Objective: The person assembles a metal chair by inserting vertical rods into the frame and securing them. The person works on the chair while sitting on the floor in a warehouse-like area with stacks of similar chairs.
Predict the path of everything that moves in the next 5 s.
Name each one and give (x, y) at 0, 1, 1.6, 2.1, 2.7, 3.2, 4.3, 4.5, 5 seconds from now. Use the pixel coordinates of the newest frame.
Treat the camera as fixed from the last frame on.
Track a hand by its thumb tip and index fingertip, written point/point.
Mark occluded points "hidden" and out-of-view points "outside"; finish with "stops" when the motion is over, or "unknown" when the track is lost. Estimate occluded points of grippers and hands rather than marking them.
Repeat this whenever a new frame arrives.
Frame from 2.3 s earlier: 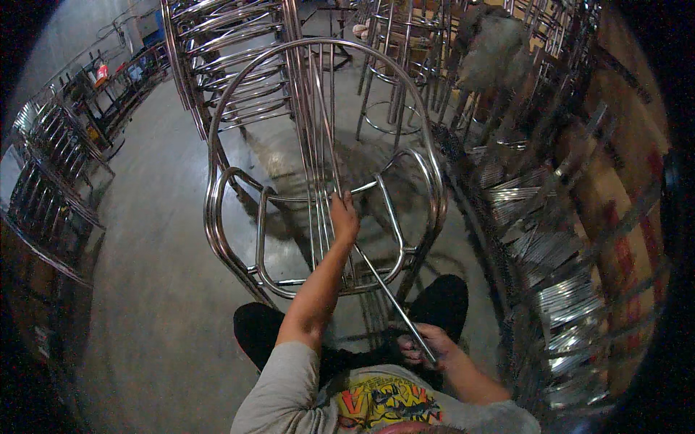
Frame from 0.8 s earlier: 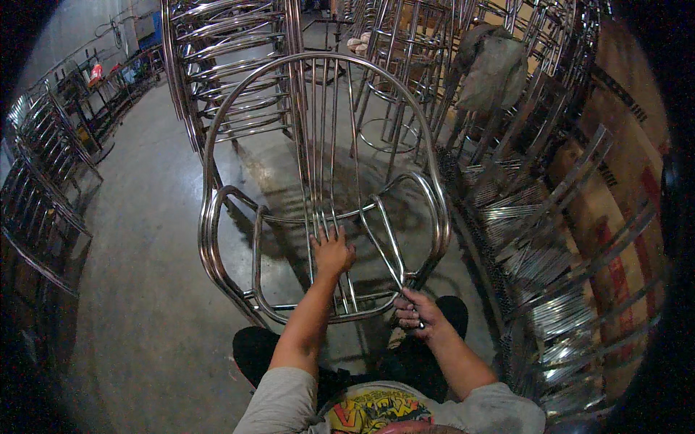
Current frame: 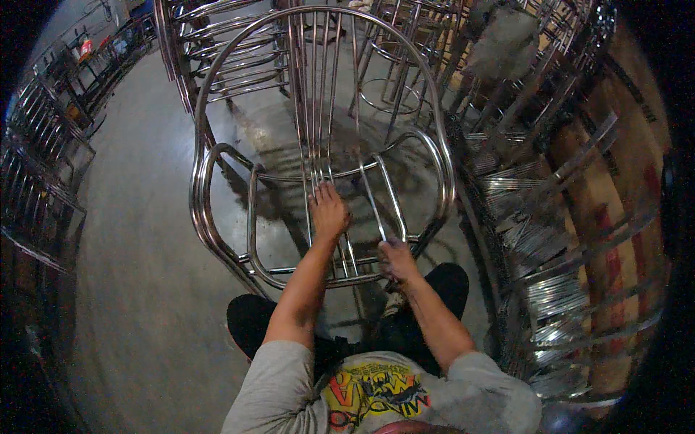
bent chrome rod: (362, 168) (341, 174) (339, 164) stops
bent chrome rod: hidden hidden hidden hidden (543, 229) (549, 218) (555, 200) (561, 200) (564, 182)
left hand: (344, 209)/(330, 186) (337, 203)/(329, 189) (327, 202)/(322, 185) (327, 202)/(320, 186) (328, 200)/(321, 184) (327, 200)/(320, 186) (330, 200)/(323, 184) stops
right hand: (379, 242)/(379, 242) (351, 232)/(360, 231) (476, 218)/(479, 217) (506, 245)/(502, 250) (516, 268)/(513, 269) (519, 257)/(515, 258) (506, 242)/(518, 238) (518, 253)/(519, 254) (522, 275)/(536, 274)

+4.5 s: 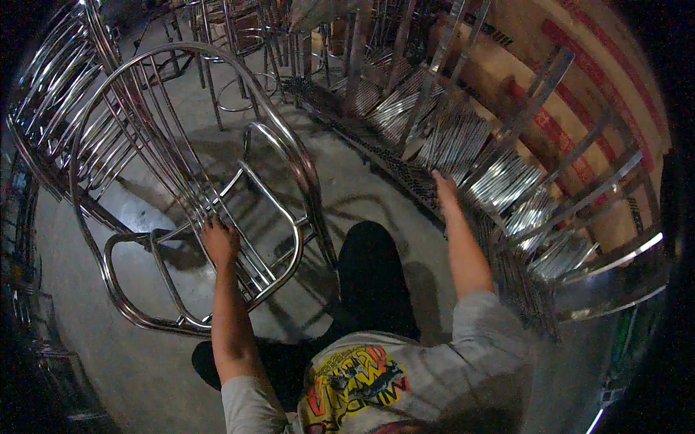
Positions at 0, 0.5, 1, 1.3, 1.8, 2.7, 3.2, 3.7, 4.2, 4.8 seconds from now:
bent chrome rod: (455, 98) (441, 80) (178, 149) (158, 222) (176, 240) (179, 232) (184, 223) (185, 221) (187, 209) (183, 212)
left hand: (227, 226)/(213, 214) (231, 226)/(218, 216) (195, 188)/(189, 178) (165, 225)/(172, 224) (183, 240)/(188, 239) (185, 231)/(192, 230) (206, 258)/(209, 260) (201, 246)/(205, 246) (201, 237)/(200, 239) (209, 251)/(207, 253)
right hand: (436, 170)/(439, 170) (444, 194)/(461, 183) (314, 257)/(316, 247) (260, 295)/(262, 292) (265, 299)/(266, 299) (252, 291)/(253, 283) (233, 285)/(237, 264) (254, 271)/(256, 237) (253, 268)/(255, 235) (257, 263)/(254, 233)

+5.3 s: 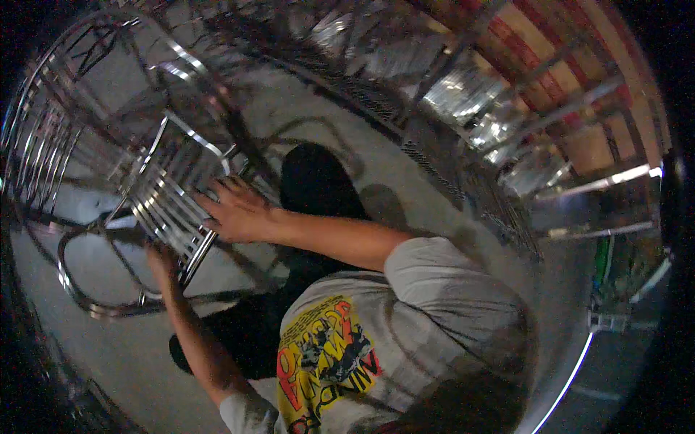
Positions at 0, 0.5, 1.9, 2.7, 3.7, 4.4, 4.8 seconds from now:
bent chrome rod: hidden hidden (90, 195) (150, 142) (157, 140) (157, 140) (149, 144)
left hand: (162, 239)/(154, 230) (155, 243)/(149, 235) (72, 233)/(36, 232) (159, 159)/(157, 154) unknown
right hand: (218, 214)/(207, 186) (416, 135)/(428, 133) (465, 35)/(461, 11) (235, 207)/(232, 205) (230, 178)/(232, 182) (207, 184)/(217, 178) (191, 185)/(202, 178)

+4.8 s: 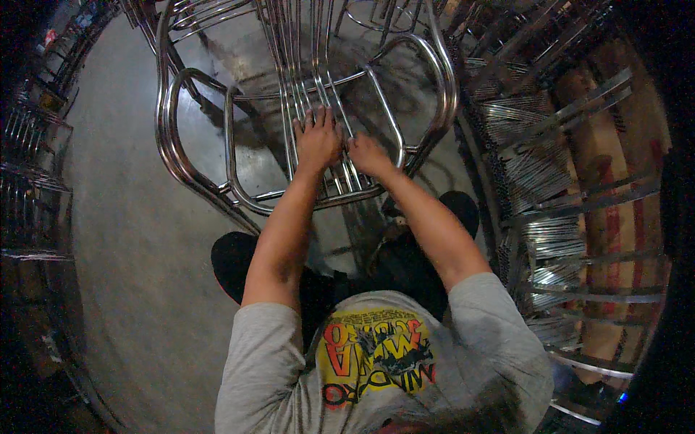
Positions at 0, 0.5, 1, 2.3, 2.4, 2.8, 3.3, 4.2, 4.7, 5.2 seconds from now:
bent chrome rod: (329, 76) (337, 89) (333, 78) stops
bent chrome rod: hidden hidden hidden (625, 98) (547, 3) outside (265, 109) (265, 117) stops
left hand: (338, 127)/(326, 108) (335, 132)/(324, 113) (317, 127)/(312, 108) (479, 123)/(499, 45) (491, 102)/outside (282, 16)/(288, 27) (278, 111)/(277, 117) (274, 124)/(273, 124) (278, 121)/(276, 129) (274, 136)/(271, 139)
right hand: (346, 140)/(354, 142) (356, 161)/(362, 151) (514, 238)/(519, 247) (572, 223)/(587, 215) (569, 217)/(586, 208) (559, 179)/(573, 163) (296, 188)/(300, 191) (285, 182)/(285, 182) (285, 176)/(287, 184) (276, 179)/(280, 175)

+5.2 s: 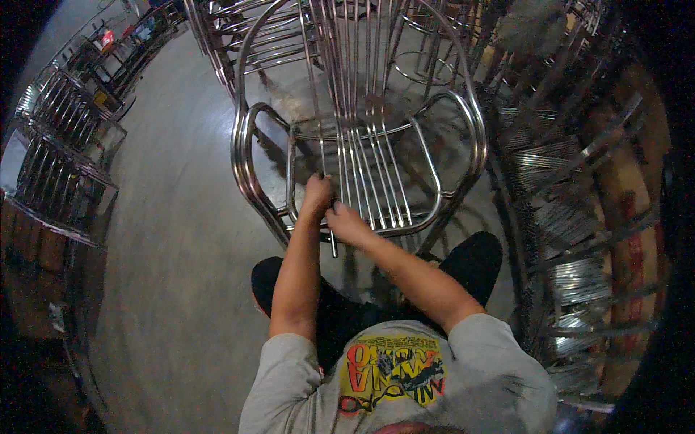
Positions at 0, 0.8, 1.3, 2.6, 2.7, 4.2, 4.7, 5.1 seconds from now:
bent chrome rod: (323, 157) (319, 157) (326, 142) (324, 140) (325, 140) (332, 134) stops
left hand: (329, 175)/(325, 177) (323, 169)/(324, 169) (328, 178)/(332, 185) (324, 165)/(325, 170) (326, 164)/(325, 169) (334, 163)/(333, 173) stops
right hand: (328, 212)/(332, 209) (349, 212)/(354, 189) stops

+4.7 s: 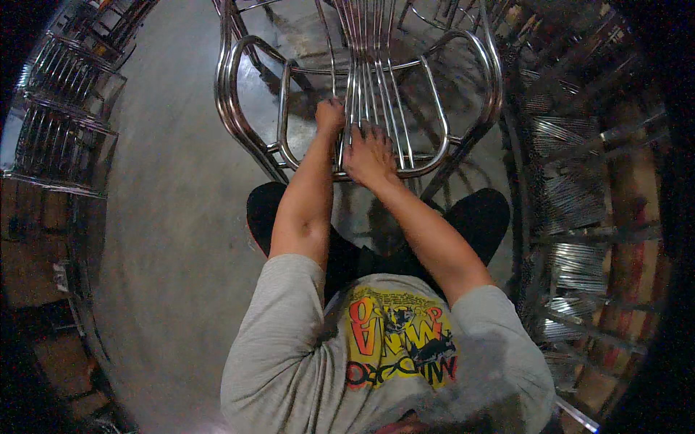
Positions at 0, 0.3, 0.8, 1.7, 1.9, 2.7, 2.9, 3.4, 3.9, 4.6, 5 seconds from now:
bent chrome rod: (333, 67) (332, 67) (324, 68) (325, 68) (325, 67) (329, 64) (326, 64) (327, 67) (326, 62) (347, 63) (347, 63)
bent chrome rod: hidden hidden hidden hidden hidden hidden hidden hidden hidden (573, 29) outside
left hand: (337, 95)/(334, 104) (333, 94)/(328, 103) (333, 104)/(325, 114) (330, 105)/(328, 117) (328, 106)/(327, 118) (316, 101)/(319, 108) (313, 101)/(316, 109) (313, 102)/(314, 111) (313, 99)/(316, 103) (384, 85)/(308, 18) (387, 42)/(392, 56)
right hand: (350, 148)/(358, 126) (348, 149)/(357, 124) (349, 149)/(356, 125) (344, 150)/(350, 125) (344, 152)/(350, 124) (559, 286)/(560, 291) (532, 307)/(534, 313) (518, 342)/(518, 347) (529, 355)/(527, 359) (628, 287)/(643, 283) (586, 201)/(598, 180)

